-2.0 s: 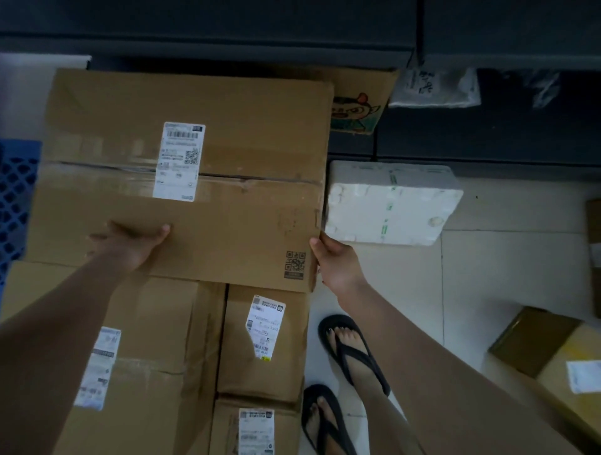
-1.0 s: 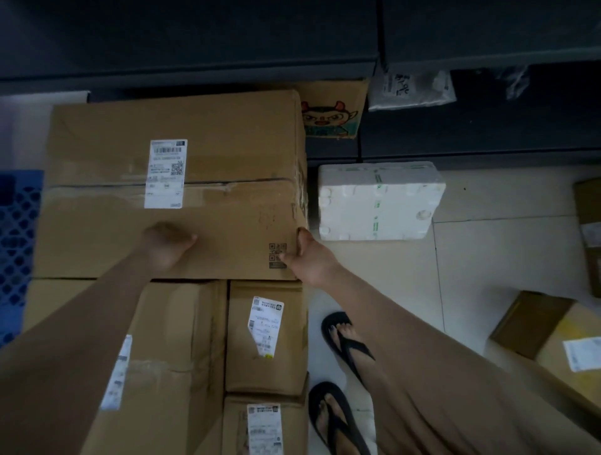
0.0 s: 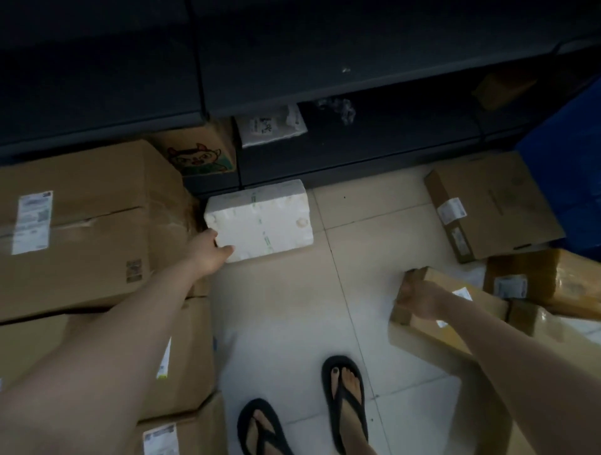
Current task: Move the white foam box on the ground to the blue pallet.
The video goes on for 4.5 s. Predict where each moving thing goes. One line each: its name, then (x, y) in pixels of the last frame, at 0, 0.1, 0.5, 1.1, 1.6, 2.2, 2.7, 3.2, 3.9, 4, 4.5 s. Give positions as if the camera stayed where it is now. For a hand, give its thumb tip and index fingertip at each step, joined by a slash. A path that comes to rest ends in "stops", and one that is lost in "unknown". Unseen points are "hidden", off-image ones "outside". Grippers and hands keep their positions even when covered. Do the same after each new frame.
white foam box: (260, 222) (260, 222) (261, 222) (283, 211) (256, 318) outside outside outside outside outside outside
left hand: (233, 243)/(221, 237) (224, 237)/(216, 238) (220, 209)/(204, 216) (239, 238)/(219, 224) (123, 337)/(161, 348) outside outside outside outside outside outside
right hand: (396, 297)/(404, 291) (378, 273)/(389, 267) (300, 194)/(309, 199) (344, 176)/(337, 183) (338, 283)/(336, 283) outside outside outside outside outside outside

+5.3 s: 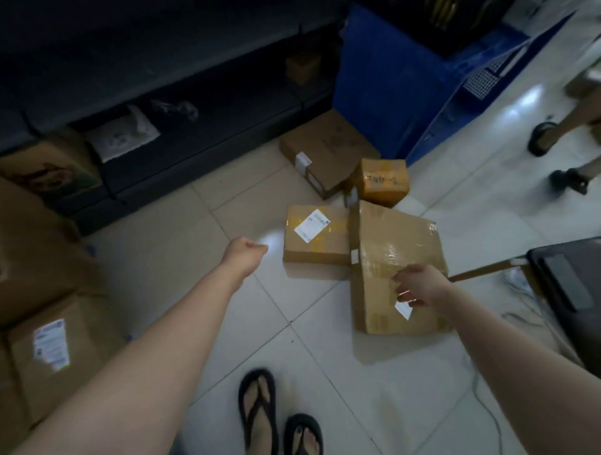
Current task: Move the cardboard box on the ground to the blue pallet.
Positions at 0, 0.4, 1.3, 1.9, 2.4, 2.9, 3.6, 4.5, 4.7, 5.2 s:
cardboard box with yellow tape cross: (317, 235) (317, 235) (293, 242) (187, 262) (85, 335) (37, 352) (30, 356) (15, 351) stops
left hand: (266, 245)/(258, 250) (276, 227)/(274, 232) (267, 228)/(252, 226) (136, 284)/(116, 294) (16, 408)/(4, 419) outside/(0, 434) (7, 411)/(15, 413) (195, 153)/(194, 158) (264, 136)/(262, 140) (350, 153)/(345, 157)
right hand: (394, 279)/(394, 282) (337, 251)/(337, 255) (325, 234)/(336, 236) (205, 221)/(221, 208) (70, 287)/(90, 263) (27, 302)/(54, 277) (40, 315)/(65, 307) (299, 141)/(300, 155) (357, 146)/(355, 159) (388, 186)/(384, 199)

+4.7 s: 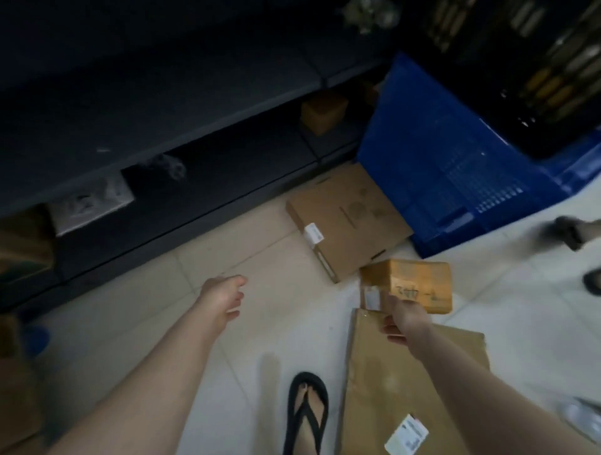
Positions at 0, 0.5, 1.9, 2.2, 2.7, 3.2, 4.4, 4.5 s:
small box wrapped in orange tape: (408, 286) (408, 286) (219, 363) outside outside outside outside outside
left hand: (247, 281)/(244, 283) (375, 266)/(367, 262) (160, 394)/(164, 388) outside outside outside outside outside
right hand: (389, 294)/(383, 311) (424, 313)/(416, 324) (174, 413)/(218, 359) outside outside outside outside outside

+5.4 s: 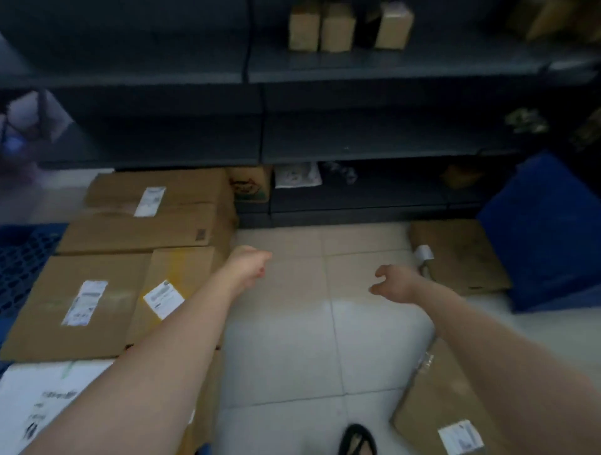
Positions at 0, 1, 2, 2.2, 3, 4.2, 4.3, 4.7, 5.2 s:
flat square box with recycling logos: (460, 255) (460, 255) (452, 261) (451, 261) (429, 207) (171, 174) (161, 175) (161, 179) (154, 178)
left hand: (271, 255)/(266, 259) (478, 196)/(470, 198) (431, 232)/(420, 227) (425, 239)/(414, 232) (383, 218)/(368, 215) (188, 235)/(180, 246) (190, 225)/(176, 237) (193, 221)/(186, 237) (183, 220)/(180, 237)
right hand: (368, 285)/(376, 271) (536, 269)/(534, 280) (469, 279)/(471, 286) (469, 282)/(470, 288) (481, 219)/(481, 222) (195, 151)/(190, 141) (186, 150)/(181, 139) (200, 162)/(212, 151) (196, 158)/(204, 158)

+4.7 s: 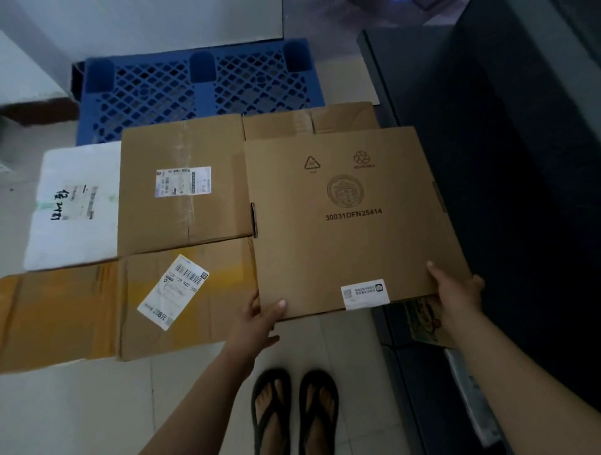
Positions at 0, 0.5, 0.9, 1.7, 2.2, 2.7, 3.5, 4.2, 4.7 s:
flat square box with recycling logos: (355, 220) (349, 210) (349, 212) (366, 208) stops
left hand: (285, 304)/(268, 289) (285, 284)/(268, 278) (283, 289)/(270, 287) (132, 431)/(142, 437) outside outside outside unknown
right hand: (426, 260)/(466, 267) (434, 249)/(445, 253) (455, 251)/(457, 261) (285, 381)/(280, 398) outside outside outside outside outside/(57, 152)

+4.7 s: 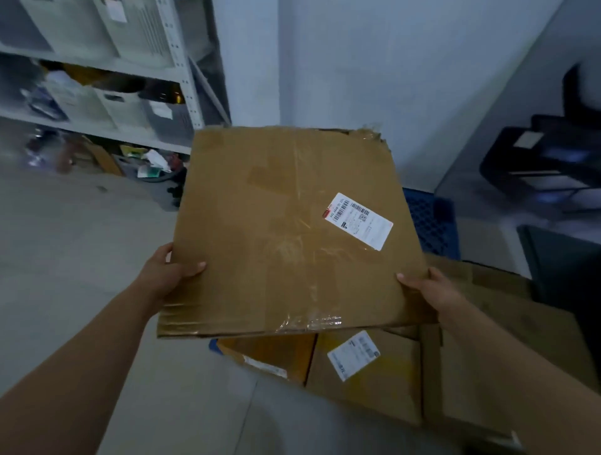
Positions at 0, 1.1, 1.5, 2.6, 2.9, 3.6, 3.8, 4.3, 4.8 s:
wide worn cardboard box with clear tape: (293, 235) (339, 308) (342, 300) (332, 311) stops
left hand: (207, 263)/(181, 244) (252, 331)/(227, 350) (262, 333)/(262, 346) (270, 359)/(288, 366) (265, 360)/(284, 366) (274, 358)/(287, 351) (275, 360)/(286, 348) (230, 355)/(234, 346) (236, 351)/(234, 337)
right hand: (393, 274)/(409, 269) (429, 427)/(423, 434) (410, 406)/(384, 390) (407, 407)/(379, 394) (404, 407)/(377, 394) (375, 392)/(357, 376) (373, 388)/(357, 373) (300, 399)/(303, 394) (279, 381)/(285, 363)

